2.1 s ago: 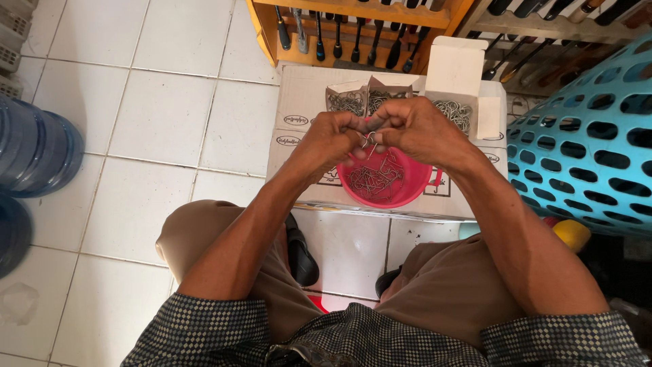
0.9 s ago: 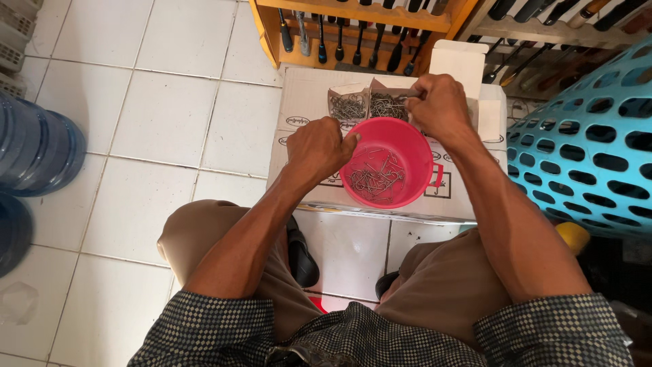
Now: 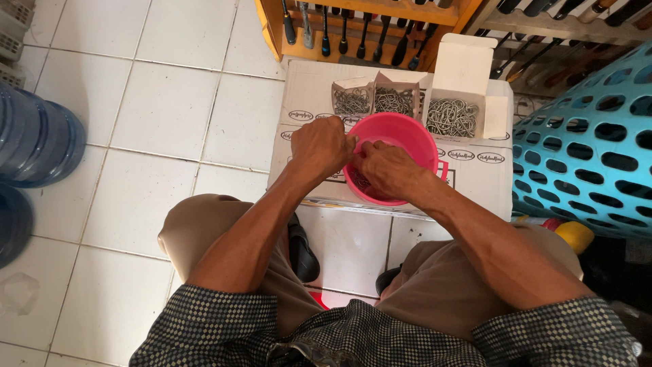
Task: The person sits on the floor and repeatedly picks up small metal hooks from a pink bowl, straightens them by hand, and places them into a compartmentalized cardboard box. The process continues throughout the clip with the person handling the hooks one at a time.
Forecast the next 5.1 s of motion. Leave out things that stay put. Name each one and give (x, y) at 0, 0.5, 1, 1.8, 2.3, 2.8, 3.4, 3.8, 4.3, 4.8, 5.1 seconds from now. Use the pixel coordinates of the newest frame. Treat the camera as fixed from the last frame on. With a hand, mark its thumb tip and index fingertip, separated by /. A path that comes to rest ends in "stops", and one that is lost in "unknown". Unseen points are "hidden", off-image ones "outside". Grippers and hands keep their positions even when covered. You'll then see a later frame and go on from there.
small metal hook: hidden hidden hidden hidden hidden (363, 138) (364, 140) (361, 139) (357, 138) (326, 94) (327, 94)
small metal hook: hidden hidden hidden hidden (387, 148) (388, 145) (384, 142) (382, 140) (367, 132) (366, 95) (353, 97)
left hand: (355, 139)/(336, 140) (355, 140)/(335, 140) (357, 143)/(336, 144) (349, 147)/(334, 145) (356, 129)/(355, 138) (378, 148)/(380, 145) (375, 147)/(377, 149) (376, 132)/(375, 144) (364, 95)/(382, 132) (319, 64)/(340, 86) (321, 65)/(341, 86)
right hand: (369, 186)/(360, 162) (383, 179)/(384, 160) (384, 157)/(389, 162) (388, 153)/(388, 162) (397, 152)/(392, 160) (403, 145)/(388, 154) (398, 138)/(386, 144) (387, 150)/(379, 145) (375, 137)/(373, 134) (371, 92)/(365, 97) (363, 93)/(370, 109)

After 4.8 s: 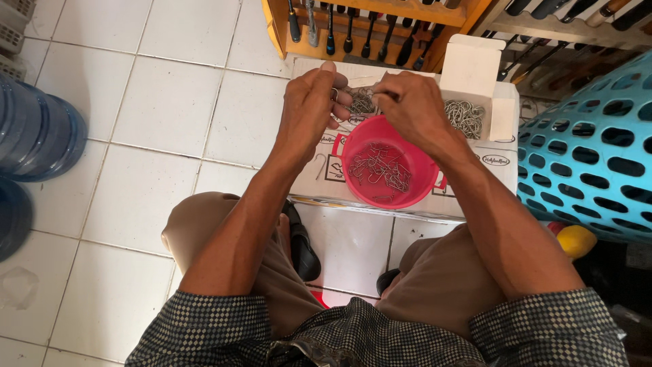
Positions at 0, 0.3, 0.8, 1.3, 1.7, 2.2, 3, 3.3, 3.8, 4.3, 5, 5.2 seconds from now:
small metal hook: (335, 95) (336, 95) (345, 98) (349, 104) hidden hidden (363, 137) (364, 139) (365, 142) hidden hidden hidden
small metal hook: (373, 97) (359, 98) hidden hidden hidden hidden hidden hidden hidden hidden hidden hidden
small metal hook: hidden hidden hidden hidden hidden (394, 144) (382, 141) (384, 137) (372, 139) (392, 103) (391, 104) (393, 114)
left hand: (329, 65)/(349, 87) (331, 66)/(350, 87) (342, 69)/(360, 91) (349, 77)/(365, 100) (353, 84)/(366, 103) (367, 116)/(374, 130) (376, 143)/(382, 145) (378, 129)/(383, 143) (365, 97)/(386, 130) (377, 118)/(379, 124) (342, 116)/(352, 121) (342, 117)/(349, 121)
right hand: (379, 93)/(373, 99) (370, 95)/(377, 110) (387, 147)/(385, 159) (380, 153)/(386, 160) (389, 155)/(381, 157) (405, 154)/(386, 146) (393, 153)/(376, 143) (388, 144)/(380, 139) (378, 139)/(374, 139) (391, 104)/(394, 103) (399, 106)/(395, 108) (399, 115)/(391, 117)

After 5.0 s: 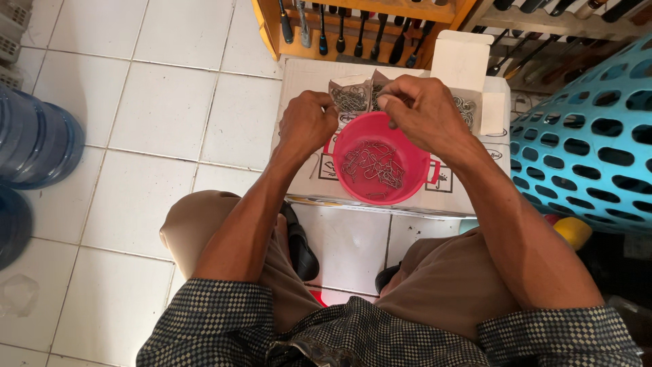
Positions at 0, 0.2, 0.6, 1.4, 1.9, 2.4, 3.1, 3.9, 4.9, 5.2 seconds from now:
small metal hook: (376, 98) (378, 108) (380, 115) hidden hidden hidden hidden hidden hidden hidden
small metal hook: hidden hidden hidden hidden hidden (370, 112) (374, 118) (397, 89) hidden hidden
left hand: (330, 112)/(340, 117) (330, 113)/(338, 117) (333, 104)/(339, 106) (347, 106)/(345, 117) (350, 106)/(349, 119) (362, 92)/(370, 106) (367, 107)/(371, 96) (355, 80)/(363, 92) (349, 79)/(362, 89) (349, 80)/(359, 90)
right hand: (383, 100)/(380, 102) (383, 109)/(377, 111) (390, 117)/(382, 122) (369, 167)/(376, 175) (367, 169)/(371, 174) (374, 119)/(374, 114) (372, 114)/(374, 106) (405, 87)/(401, 91) (361, 158)/(342, 160) (378, 150)/(365, 149)

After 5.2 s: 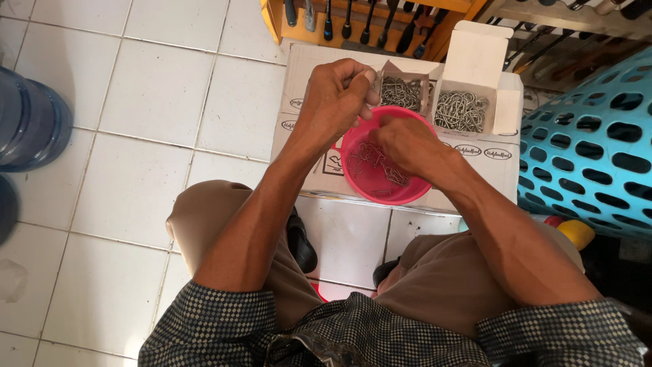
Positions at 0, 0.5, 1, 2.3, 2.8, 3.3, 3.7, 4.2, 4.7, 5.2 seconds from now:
small metal hook: hidden hidden hidden hidden hidden (390, 118) (381, 124) (388, 96) hidden hidden
left hand: (368, 76)/(377, 87) (371, 75)/(379, 88) (373, 76)/(382, 89) (373, 76)/(382, 87) (372, 79)/(380, 93) (381, 116)/(388, 124) (386, 71)/(397, 133) (384, 104)/(370, 124) (337, 99)/(343, 110) (348, 93)/(347, 100)
right hand: (388, 147)/(374, 146) (372, 148)/(376, 158) (386, 166)/(384, 161) (376, 162)/(390, 170) (390, 154)/(396, 156) (394, 126)/(393, 124) (388, 122)/(382, 128) (393, 96)/(395, 95) (383, 151)/(379, 148) (371, 165)/(378, 172)

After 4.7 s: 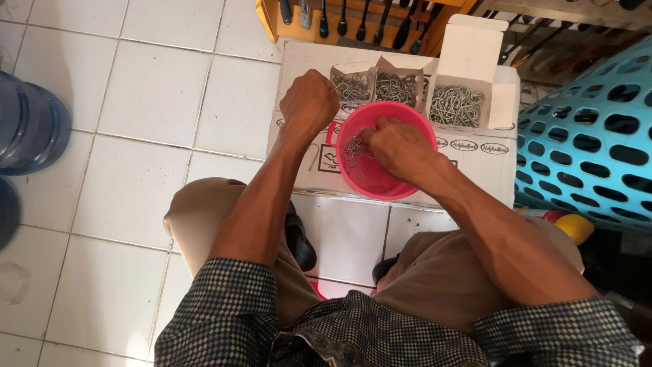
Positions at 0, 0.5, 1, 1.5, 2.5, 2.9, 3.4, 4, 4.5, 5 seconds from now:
small metal hook: hidden hidden (375, 136) (369, 105) hidden hidden hidden hidden hidden hidden
small metal hook: hidden hidden hidden hidden hidden hidden (383, 140) (381, 130) (383, 117) (395, 89)
left hand: (329, 94)/(336, 105) (341, 88)/(341, 96) (345, 86)/(344, 98) (369, 80)/(381, 95) (335, 87)/(347, 95) (336, 80)/(344, 86) (346, 84)/(348, 94) (375, 126)/(374, 133) (370, 122)/(370, 135) (366, 70)/(373, 95)
right hand: (376, 146)/(373, 143) (366, 161)/(373, 167) (385, 144)/(382, 149) (376, 114)/(376, 103) (394, 159)/(385, 148) (384, 158)/(382, 160) (392, 153)/(388, 159) (392, 139)/(389, 141) (393, 113)/(383, 115) (399, 90)/(401, 91)

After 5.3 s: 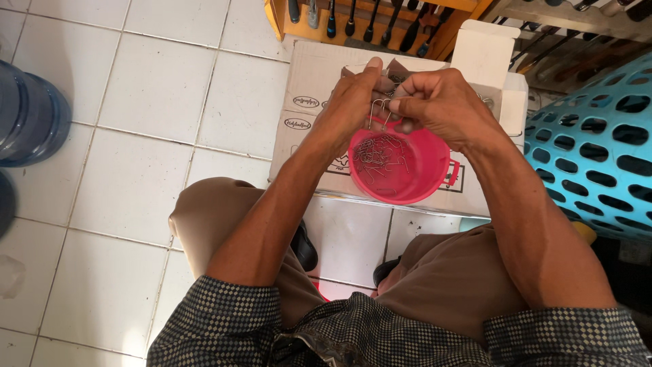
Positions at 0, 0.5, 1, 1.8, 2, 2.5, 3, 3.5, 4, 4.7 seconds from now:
small metal hook: (387, 111) (414, 83) (419, 82) hidden hidden hidden hidden hidden hidden hidden
small metal hook: hidden hidden hidden hidden hidden (391, 139) (389, 115) hidden hidden hidden
left hand: (377, 59)/(394, 86) (380, 76)/(385, 94) (381, 72)/(389, 87) (379, 68)/(388, 80) (379, 70)/(389, 82) (379, 88)/(386, 102) (382, 113)/(390, 113) (346, 95)/(356, 95) (341, 90)/(343, 89) (355, 86)/(363, 85)
right hand: (390, 104)/(396, 112) (422, 84)/(420, 92) (425, 81)/(426, 85) (395, 160)/(392, 163) (391, 158)/(392, 162) (402, 142)/(402, 152) (394, 129)/(388, 133) (386, 161)/(388, 156) (382, 165)/(388, 171) (382, 164)/(387, 172)

